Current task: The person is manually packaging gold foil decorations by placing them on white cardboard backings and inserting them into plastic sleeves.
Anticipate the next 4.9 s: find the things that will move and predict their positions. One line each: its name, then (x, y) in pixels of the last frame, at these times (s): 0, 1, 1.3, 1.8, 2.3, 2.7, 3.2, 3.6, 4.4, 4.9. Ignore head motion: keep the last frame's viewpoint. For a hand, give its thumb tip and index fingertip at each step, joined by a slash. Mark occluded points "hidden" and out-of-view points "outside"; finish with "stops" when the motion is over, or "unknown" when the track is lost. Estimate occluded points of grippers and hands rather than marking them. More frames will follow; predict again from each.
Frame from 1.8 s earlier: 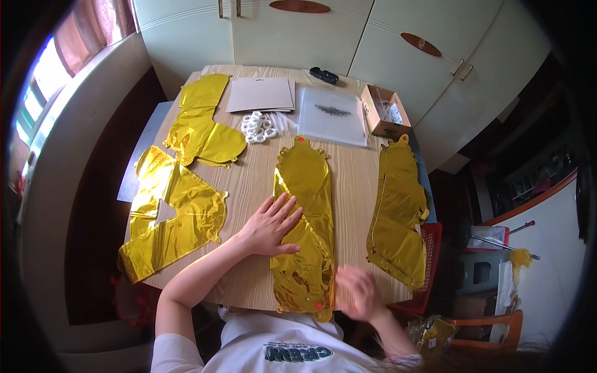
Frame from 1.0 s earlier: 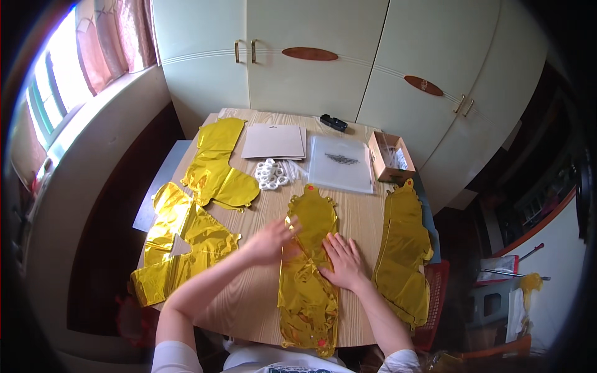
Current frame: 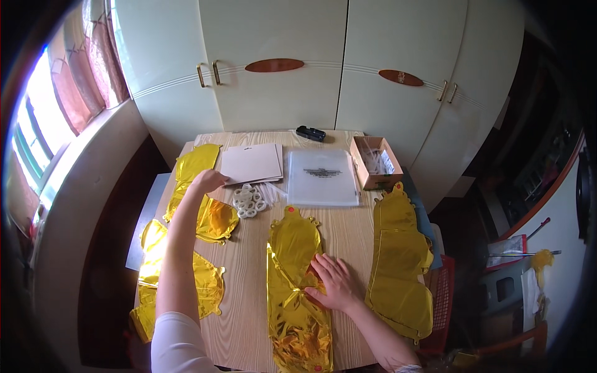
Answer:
white cardboard backing card: (250, 163) (251, 163) (251, 161) (247, 156) (246, 165) (249, 164) (224, 144) (310, 180) (277, 207) (263, 214)
small bunch of cardboard cards: hidden hidden hidden (248, 159) (248, 168) (252, 166) (227, 145) (311, 177) (298, 171) (290, 187)
left hand: (224, 187)/(228, 179) (228, 184)/(230, 177) (226, 180)/(225, 180) (222, 175)/(221, 176) (220, 183)/(218, 191) (226, 184)/(225, 189) (220, 164)/(223, 163) (237, 222)/(238, 222) (242, 223)/(241, 205) (240, 221)/(236, 207)
right hand: (306, 289)/(315, 258) (305, 290)/(313, 261) (305, 290)/(314, 262) (304, 289)/(313, 262) (305, 288)/(313, 262) (306, 286)/(314, 259) (312, 280)/(320, 254) (339, 207)/(355, 183) (330, 236)/(349, 207) (318, 240)/(328, 238)

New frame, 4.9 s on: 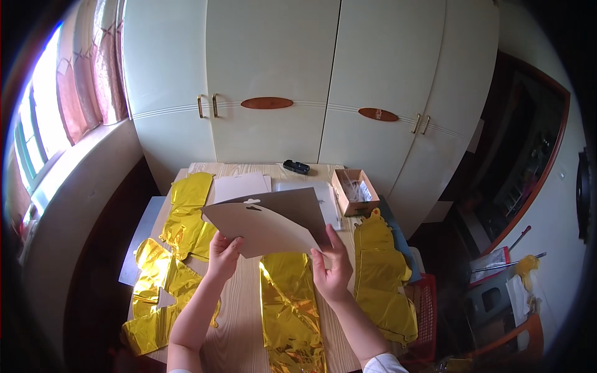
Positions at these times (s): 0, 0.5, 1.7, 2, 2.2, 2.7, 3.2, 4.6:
white cardboard backing card: (263, 230) (258, 233) (282, 254) (283, 257) (284, 258) (280, 251) (285, 256) (360, 196)
small bunch of cardboard cards: (285, 209) (282, 213) (283, 238) (283, 240) (284, 240) (292, 226) (293, 226) (241, 191)
left hand: (239, 240)/(236, 227) (238, 240)/(233, 228) (244, 252)/(245, 240) (245, 254)/(246, 244) (245, 254)/(246, 243) (241, 251)/(243, 236) (246, 254)/(247, 236) (221, 193)/(221, 191)
right hand: (310, 252)/(318, 249) (308, 252)/(316, 251) (331, 251)/(334, 247) (333, 252)/(333, 247) (335, 252)/(335, 244) (330, 248)/(339, 237) (334, 239)/(334, 238) (401, 220)/(403, 224)

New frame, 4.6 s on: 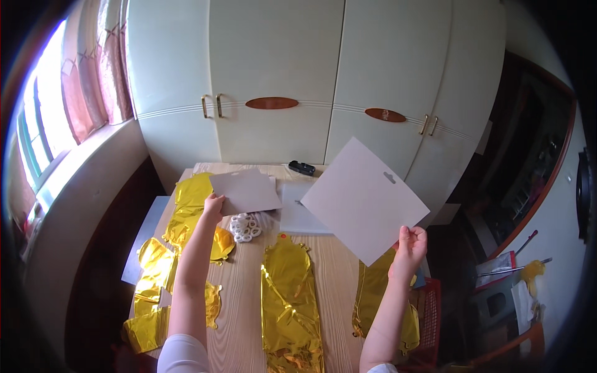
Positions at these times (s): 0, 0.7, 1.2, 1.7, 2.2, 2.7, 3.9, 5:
white cardboard backing card: (364, 200) (318, 226) (284, 296) (289, 298) stops
left hand: (224, 194)/(225, 191) (225, 207)/(227, 200) (255, 287)/(250, 259) (265, 300)/(269, 283) (277, 317)/(287, 303) (276, 319)/(287, 307) (277, 320)/(289, 308) (277, 319)/(295, 315)
right hand: (405, 226)/(407, 230) (368, 235)/(371, 237) (319, 284)/(323, 272) (311, 297)/(317, 282) (298, 312)/(299, 290) (298, 314)/(300, 291) (298, 315)/(297, 295) (308, 309)/(302, 300)

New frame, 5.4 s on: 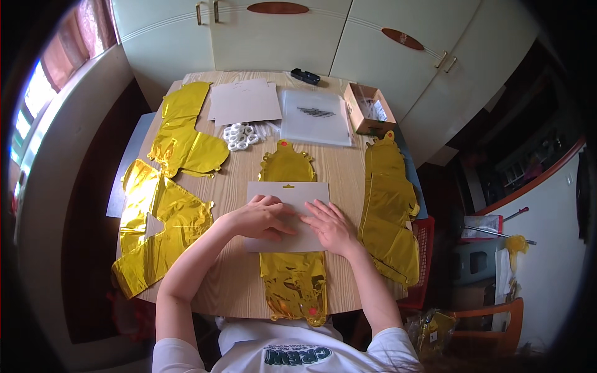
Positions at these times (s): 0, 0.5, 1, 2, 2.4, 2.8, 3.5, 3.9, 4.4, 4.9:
long gold foil balloon: (292, 267) (292, 267) (292, 267) (292, 267) (292, 267) (292, 267) (293, 267) (291, 256) (291, 220) (290, 223)
right hand: (312, 228)/(303, 217) (303, 239)/(302, 216) (301, 243)/(302, 216) (302, 248)/(303, 216) unknown

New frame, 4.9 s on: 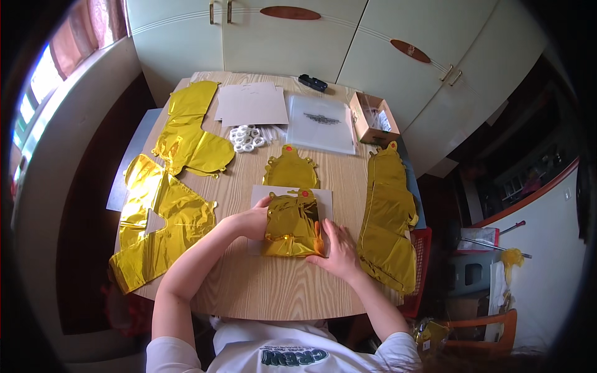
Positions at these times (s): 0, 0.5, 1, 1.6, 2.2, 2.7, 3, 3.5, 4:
long gold foil balloon: (292, 227) (279, 264) (271, 284) (273, 282) (273, 279) (268, 259) stops
white cardboard backing card: (291, 220) (279, 262) (270, 282) (271, 281) (270, 278) (266, 258) stops
left hand: (273, 235)/(293, 220) (262, 284)/(279, 271) (255, 323)/(239, 315) (245, 312)/(238, 312) (286, 337)/(282, 308) (295, 327)/(278, 285) unknown
right hand: (306, 260)/(330, 218) (296, 302)/(315, 265) (290, 322)/(309, 283) (293, 312)/(307, 282) (294, 307)/(306, 279) (289, 285)/(296, 254) (296, 292)/(296, 250) (292, 261)/(297, 229) (288, 246)/(282, 222)

